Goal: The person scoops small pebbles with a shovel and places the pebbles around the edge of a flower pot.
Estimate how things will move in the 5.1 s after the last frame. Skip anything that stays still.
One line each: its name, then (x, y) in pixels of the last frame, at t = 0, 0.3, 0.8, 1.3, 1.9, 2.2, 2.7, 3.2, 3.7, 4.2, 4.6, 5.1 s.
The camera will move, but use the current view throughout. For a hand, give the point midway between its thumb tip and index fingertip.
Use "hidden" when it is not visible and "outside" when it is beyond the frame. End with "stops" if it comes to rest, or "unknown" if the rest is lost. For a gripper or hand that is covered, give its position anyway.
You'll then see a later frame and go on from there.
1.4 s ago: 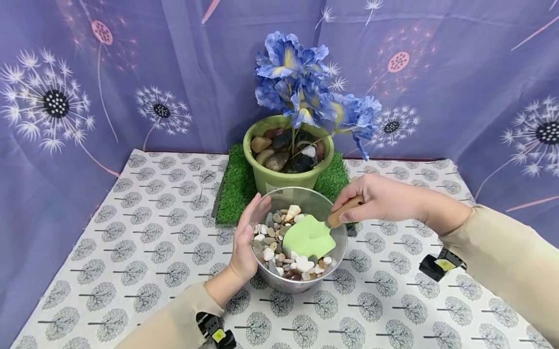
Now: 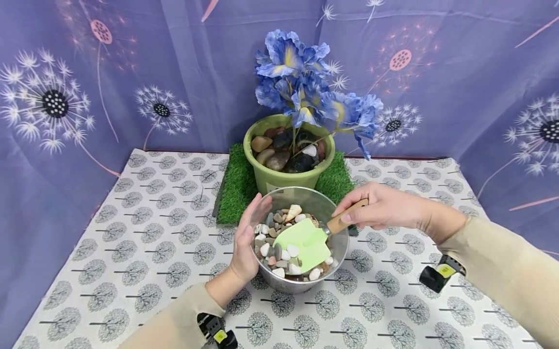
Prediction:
light green garden shovel with wooden handle: (314, 239) (313, 241) (314, 243) (314, 243) (317, 233) (318, 229) (318, 218) (316, 199) (315, 185) (310, 177) (303, 169) (295, 162)
scoop of small gray and white pebbles: (286, 257) (285, 258) (284, 258) (282, 256) (284, 242) (284, 238) (285, 224) (285, 199) (285, 179) (280, 168) (276, 159) (270, 152)
right hand: (344, 222) (346, 223) (346, 226) (349, 228) (353, 219) (354, 216) (355, 208) (355, 194) (354, 185) (347, 178) (337, 172) (328, 167)

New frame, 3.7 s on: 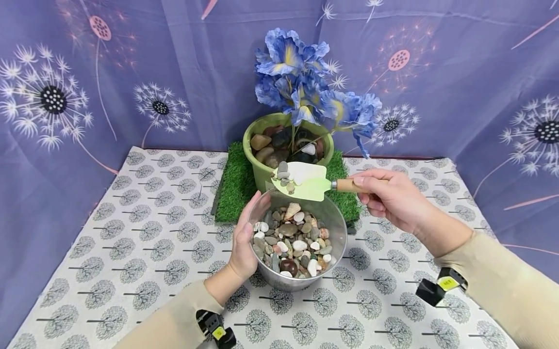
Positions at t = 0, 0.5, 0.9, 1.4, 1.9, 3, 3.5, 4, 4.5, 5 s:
light green garden shovel with wooden handle: (314, 183) (309, 175) (302, 167) (294, 160) (290, 155) (287, 143) (290, 146) (293, 147) (290, 162) (291, 175)
scoop of small gray and white pebbles: (284, 177) (279, 166) (276, 157) (270, 150) (266, 144) hidden hidden hidden hidden hidden
right hand: (353, 183) (346, 177) (336, 171) (327, 166) (320, 161) (327, 148) (329, 152) (333, 155) (323, 166) (328, 175)

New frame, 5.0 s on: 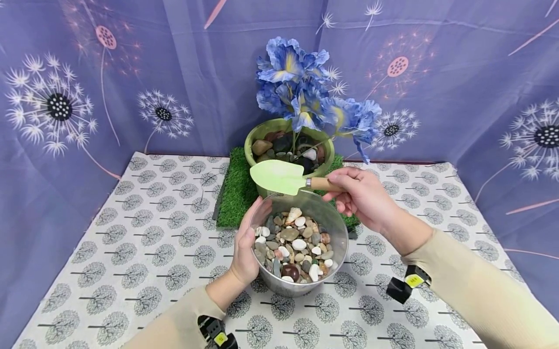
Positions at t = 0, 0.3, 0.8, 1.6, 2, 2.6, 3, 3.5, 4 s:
light green garden shovel with wooden handle: (292, 179) (295, 188) (302, 203) (318, 217) (324, 222) (319, 225) (314, 230) (311, 242) (306, 241)
right hand: (328, 179) (335, 184) (343, 191) (348, 193) (345, 186) (343, 189) (340, 205) (340, 240) (336, 237)

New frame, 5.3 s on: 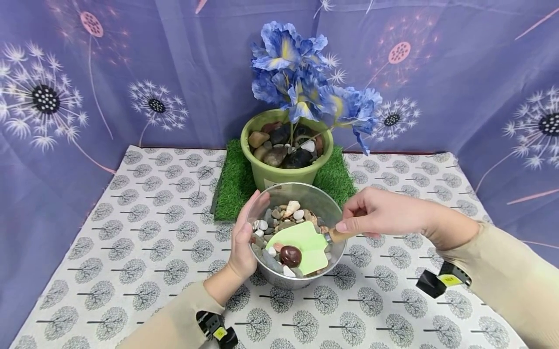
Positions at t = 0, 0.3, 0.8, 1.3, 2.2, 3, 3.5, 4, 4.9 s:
light green garden shovel with wooden handle: (312, 243) (315, 245) (315, 246) (315, 238) (313, 211) (304, 186) (295, 172) (285, 164) (276, 149)
scoop of mixed pebbles with a dark red stone: (285, 257) (287, 255) (287, 251) (286, 242) (287, 208) (279, 181) (272, 163) (261, 152) (256, 140)
right hand: (348, 236) (357, 237) (359, 238) (357, 233) (355, 210) (340, 193) (328, 178) (313, 177) (301, 168)

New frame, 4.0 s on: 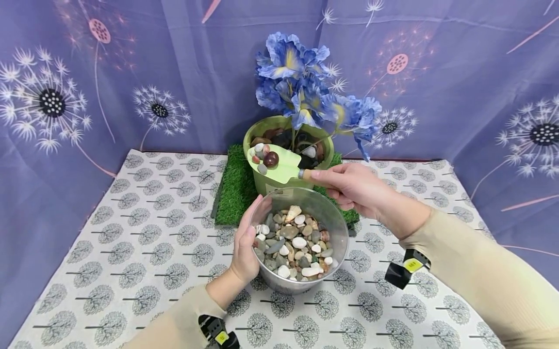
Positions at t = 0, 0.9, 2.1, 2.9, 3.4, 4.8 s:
light green garden shovel with wooden handle: (288, 169) (280, 154) (271, 136) (282, 151) (283, 167) (299, 208)
scoop of mixed pebbles with a dark red stone: (265, 157) (260, 145) hidden hidden hidden hidden
right hand: (315, 181) (304, 173) (289, 157) (306, 176) (311, 186) (336, 214)

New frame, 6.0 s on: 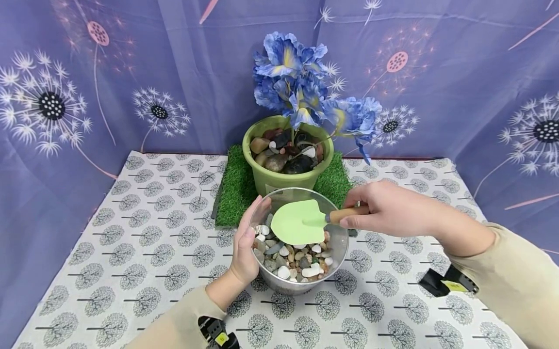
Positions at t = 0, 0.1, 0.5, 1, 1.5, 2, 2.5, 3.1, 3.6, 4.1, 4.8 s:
light green garden shovel with wooden handle: (311, 221) (312, 221) (316, 223) (318, 224) (321, 227) (320, 228) (310, 233) (303, 239) (301, 244) (305, 244) (311, 245)
right hand: (347, 222) (348, 222) (352, 225) (354, 228) (358, 231) (354, 228) (342, 233) (333, 235) (330, 243) (337, 241) (348, 243)

